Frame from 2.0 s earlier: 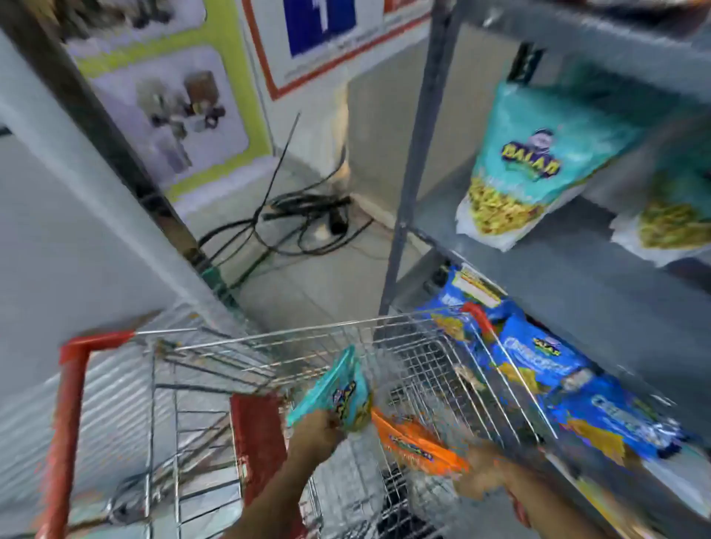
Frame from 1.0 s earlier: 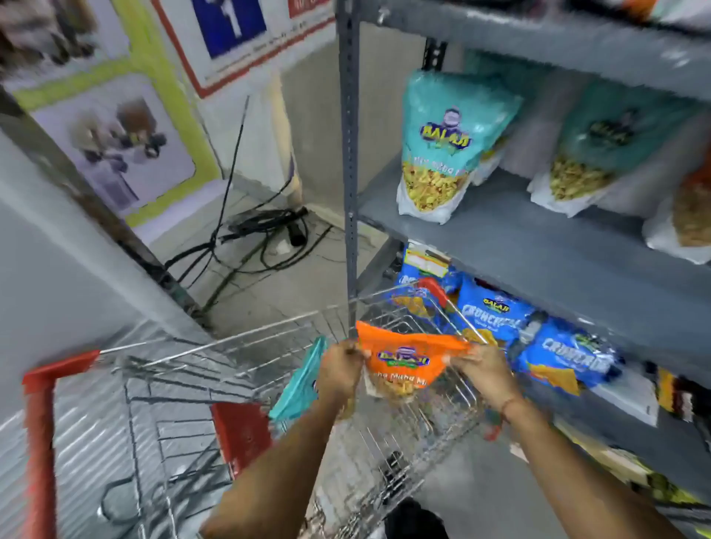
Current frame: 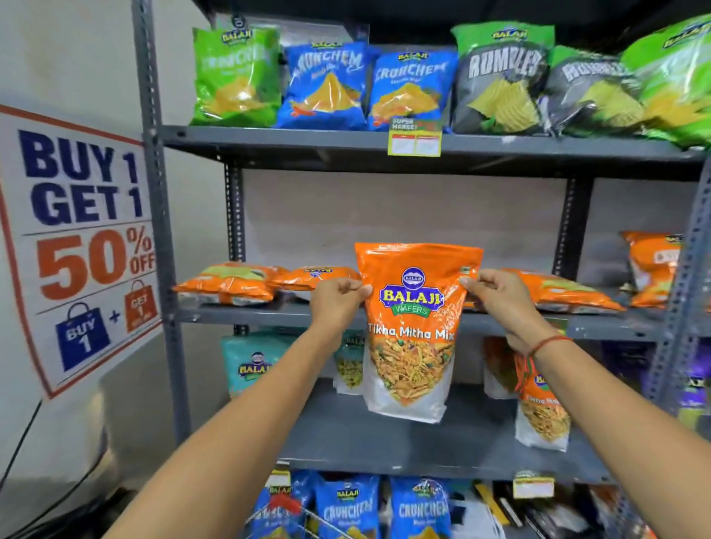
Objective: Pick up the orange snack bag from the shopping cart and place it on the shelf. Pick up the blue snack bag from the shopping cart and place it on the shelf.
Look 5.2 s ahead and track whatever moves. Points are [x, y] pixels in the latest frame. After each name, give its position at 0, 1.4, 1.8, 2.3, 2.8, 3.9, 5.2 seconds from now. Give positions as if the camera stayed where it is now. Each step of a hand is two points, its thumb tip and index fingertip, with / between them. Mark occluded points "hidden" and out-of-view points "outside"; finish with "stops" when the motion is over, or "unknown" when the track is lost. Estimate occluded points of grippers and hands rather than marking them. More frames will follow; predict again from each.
orange Balaji Tikha Mitha Mix pouch: [412, 328] [443, 394] stops
teal Balaji Khatta Mitha Mix pouch: outside outside outside outside outside [324, 410] [362, 383]
left hand: [370, 284]/[369, 292] [422, 377]/[424, 377] [341, 400]/[339, 400] outside outside [283, 392]/[285, 406] [331, 368]/[332, 371]
right hand: [460, 280]/[456, 286] [472, 368]/[470, 369] [417, 364]/[426, 356] outside outside [352, 404]/[373, 416] [380, 382]/[401, 390]

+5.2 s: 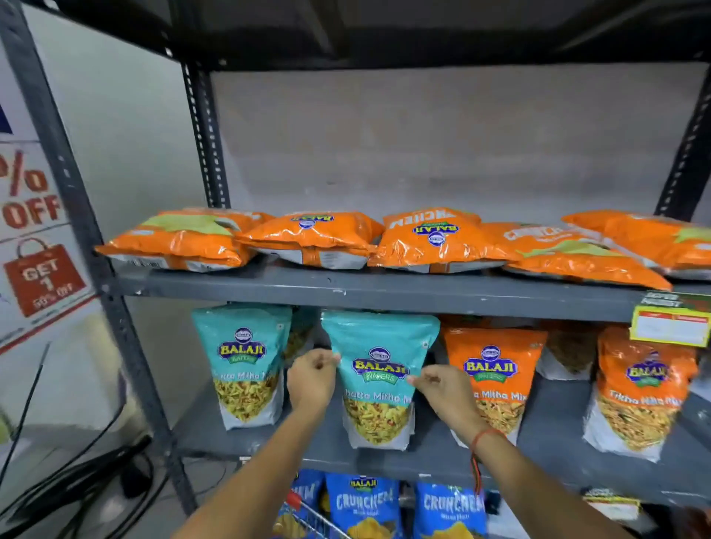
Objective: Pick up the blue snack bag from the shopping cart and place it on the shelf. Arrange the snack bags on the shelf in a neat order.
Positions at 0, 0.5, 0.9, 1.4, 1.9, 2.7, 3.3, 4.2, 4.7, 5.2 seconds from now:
left hand: [336, 355]/[338, 359] [352, 372]/[346, 370] [376, 431]/[347, 413] [366, 428]/[340, 406] [457, 442]/[443, 419] [480, 439]/[461, 427] [624, 448]/[592, 423] [570, 480]/[533, 445] [270, 476]/[258, 456] [241, 421]/[225, 402]
right hand: [405, 377]/[435, 393] [400, 391]/[407, 395] [387, 449]/[391, 417] [380, 439]/[387, 403] [494, 447]/[500, 427] [517, 442]/[525, 410] [673, 451]/[689, 433] [630, 468]/[658, 457] [333, 480]/[337, 445] [262, 425]/[270, 397]

